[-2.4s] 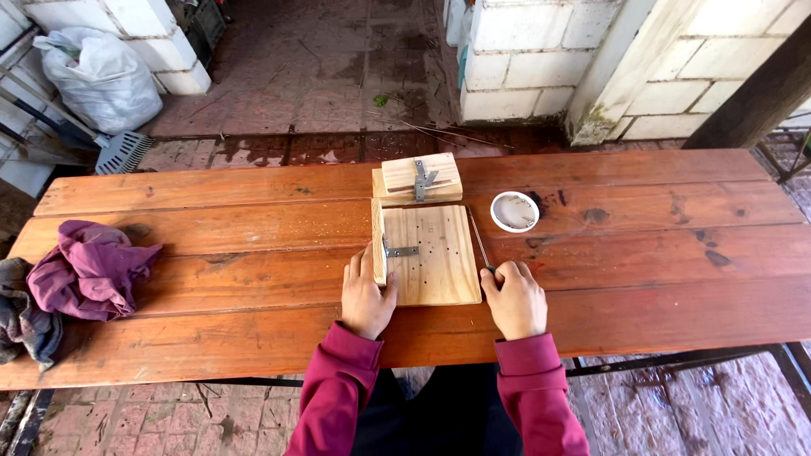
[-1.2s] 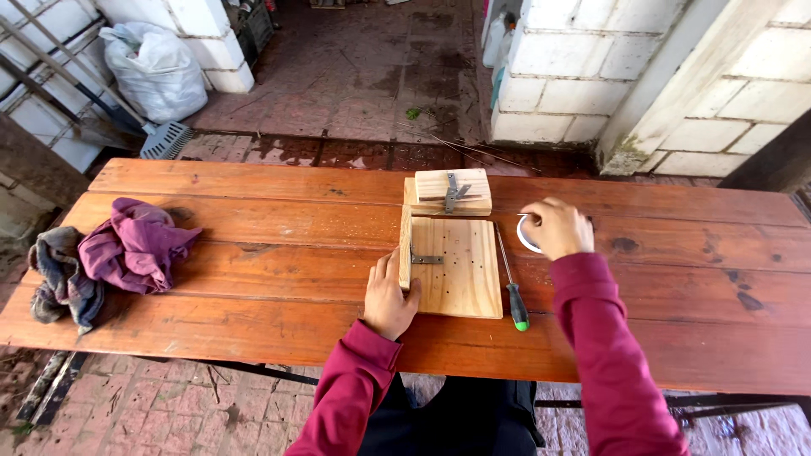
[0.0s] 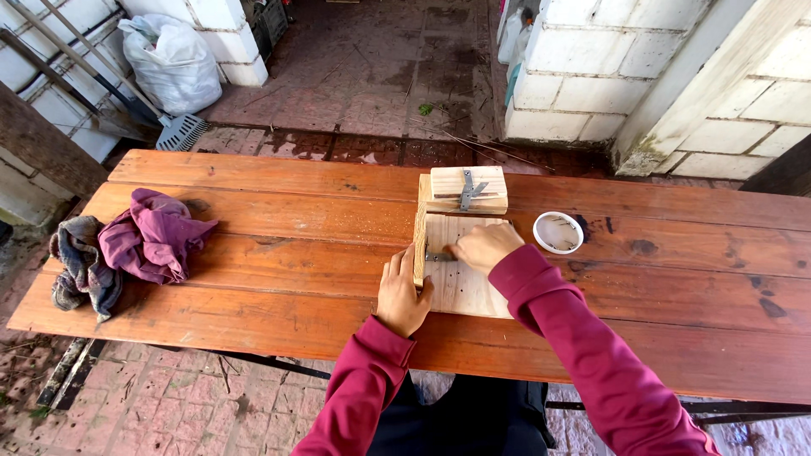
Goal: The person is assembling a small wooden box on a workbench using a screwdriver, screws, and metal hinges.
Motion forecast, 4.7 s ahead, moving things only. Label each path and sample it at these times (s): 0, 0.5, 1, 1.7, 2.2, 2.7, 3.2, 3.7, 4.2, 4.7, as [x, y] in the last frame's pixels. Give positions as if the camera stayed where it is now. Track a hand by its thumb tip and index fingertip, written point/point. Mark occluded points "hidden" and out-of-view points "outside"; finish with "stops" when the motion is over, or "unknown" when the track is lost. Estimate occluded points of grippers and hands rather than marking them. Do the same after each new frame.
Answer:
green and black screwdriver: [514, 234] [514, 234] [514, 234] [514, 234] [563, 250] [476, 213] [467, 216] [459, 204] [458, 201] [441, 216]
left hand: [428, 282]/[414, 245] [426, 281]/[414, 245] [426, 281]/[414, 244] [433, 282]/[408, 236] [432, 250]/[442, 228] [469, 242]/[467, 233] [463, 239]/[460, 235] [465, 229]/[459, 226] [463, 219]/[460, 215] [448, 230]/[445, 226]
right hand: [451, 244]/[468, 257] [455, 261]/[462, 258] [449, 256]/[464, 258] [513, 276]/[529, 277] [564, 261]/[576, 239] [495, 218]/[480, 183] [488, 220]/[465, 190] [452, 186]/[468, 175] [456, 184]/[462, 176] [411, 178]/[451, 188]

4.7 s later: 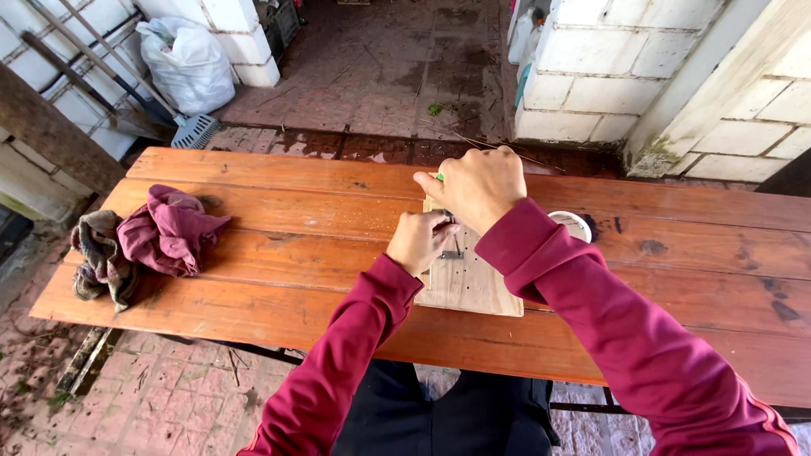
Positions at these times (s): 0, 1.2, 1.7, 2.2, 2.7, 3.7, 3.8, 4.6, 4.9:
green and black screwdriver: [450, 215] [457, 213] [470, 205] [483, 205] [496, 211] hidden hidden [459, 212] [449, 199]
left hand: [456, 229]/[453, 225] [463, 223]/[460, 223] [467, 225]/[463, 228] [478, 228]/[476, 230] [485, 230]/[481, 231] [468, 226]/[469, 223] [464, 227]/[462, 225] [468, 229]/[466, 230] [465, 227]/[459, 229]
right hand: [420, 177]/[459, 188] [438, 159]/[436, 189] [459, 156]/[445, 189] [467, 173]/[453, 189] [492, 154]/[476, 180] [472, 141]/[458, 181] [455, 140]/[448, 181] [410, 159]/[421, 188] [430, 171]/[419, 190]

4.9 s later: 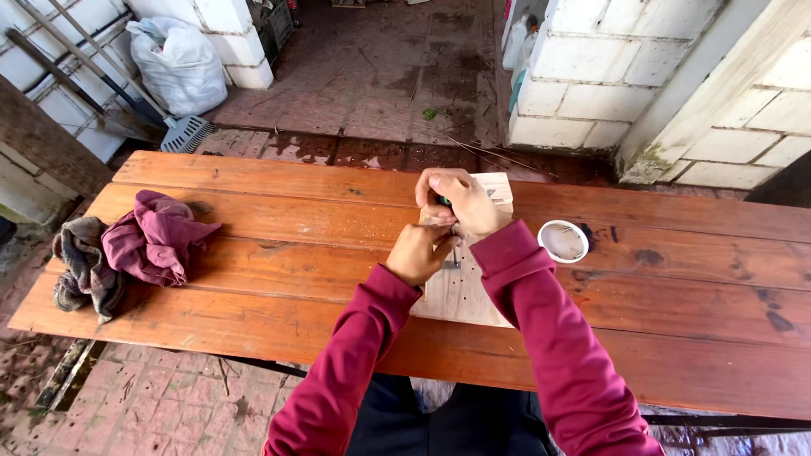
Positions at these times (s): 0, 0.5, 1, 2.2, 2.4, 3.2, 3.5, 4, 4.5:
green and black screwdriver: [446, 206] [462, 211] [481, 217] [457, 244] [458, 247] [460, 244] [483, 230] [468, 234] [471, 233]
left hand: [462, 236]/[456, 237] [443, 241]/[439, 241] [425, 228]/[417, 198] [433, 238]/[422, 203] stops
right hand: [428, 179]/[416, 198] [423, 151]/[421, 194] [483, 175]/[471, 193] [451, 202]/[450, 200] [454, 210]/[454, 198] [453, 222]/[461, 204] [476, 221]/[495, 208] [471, 228]/[485, 221] [474, 231]/[487, 224]

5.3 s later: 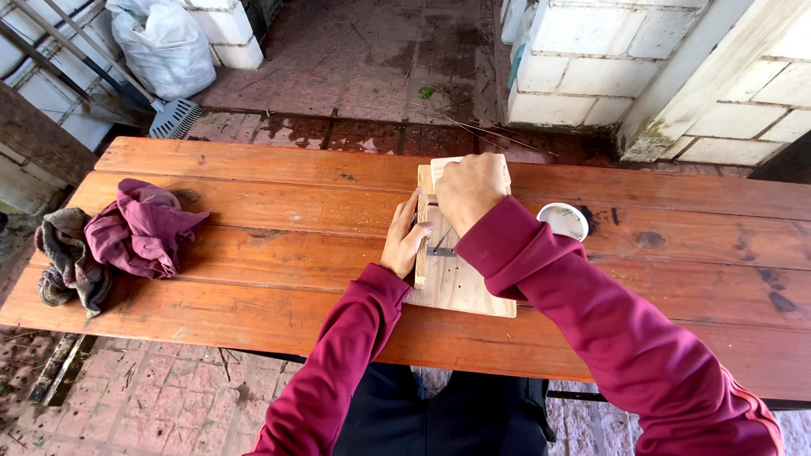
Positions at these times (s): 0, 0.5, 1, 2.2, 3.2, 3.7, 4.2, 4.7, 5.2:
green and black screwdriver: [447, 233] [442, 236] hidden [438, 238] [510, 257] stops
left hand: [430, 226]/[420, 187] [430, 224]/[420, 188] [431, 219]/[430, 194] [431, 223]/[430, 193] [421, 218]/[417, 192] [421, 217]/[415, 190] [417, 218]/[413, 191] stops
right hand: [457, 188]/[456, 198] [439, 191]/[443, 200] [430, 192]/[429, 199] [434, 194]/[433, 193] [499, 269]/[508, 249] [499, 264]/[506, 247] [507, 261]/[499, 251] [507, 253]/[498, 249] [510, 253]/[498, 253]

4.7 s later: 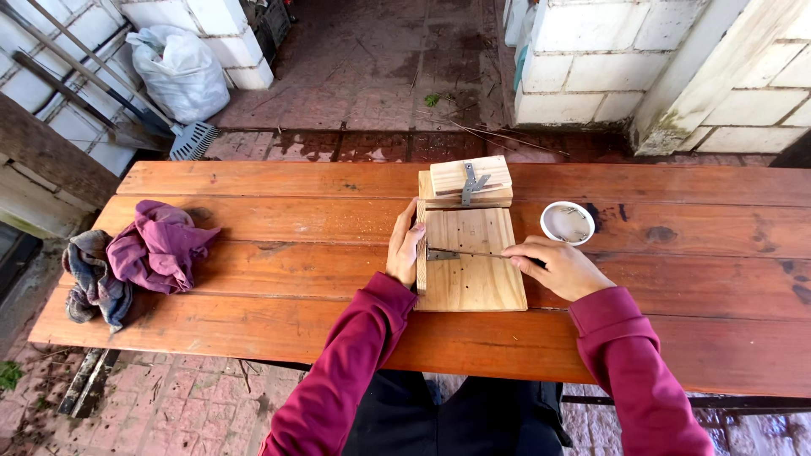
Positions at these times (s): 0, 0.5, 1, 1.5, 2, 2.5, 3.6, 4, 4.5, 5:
right hand: [513, 256]/[504, 253] [516, 257]/[504, 257] [515, 260]/[504, 260] [514, 255]/[510, 244] [512, 262]/[510, 252] [513, 260]/[515, 250] [511, 256]/[515, 263] [511, 253]/[515, 247] [505, 254]/[522, 250] [507, 261]/[521, 255]

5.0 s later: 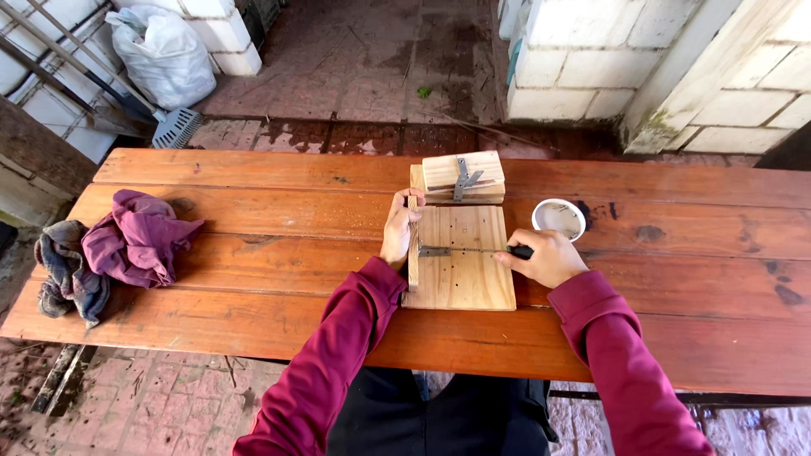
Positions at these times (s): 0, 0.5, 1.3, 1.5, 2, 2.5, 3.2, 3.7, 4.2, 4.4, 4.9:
green and black screwdriver: [511, 251] [562, 298] [523, 299] stops
left hand: [418, 219]/[419, 196] [382, 282]/[385, 262] [404, 303]/[405, 272] [405, 302]/[407, 271] [412, 307]/[407, 274] [425, 314]/[404, 270] stops
right hand: [500, 258]/[514, 253] [554, 306]/[560, 288] [558, 258]/[559, 255] [519, 271]/[516, 265] [515, 271]/[513, 267] [569, 230]/[569, 226] [565, 230]/[562, 235] [563, 237]/[559, 234] [521, 238]/[515, 231] [519, 241]/[514, 232] [556, 226]/[560, 218]

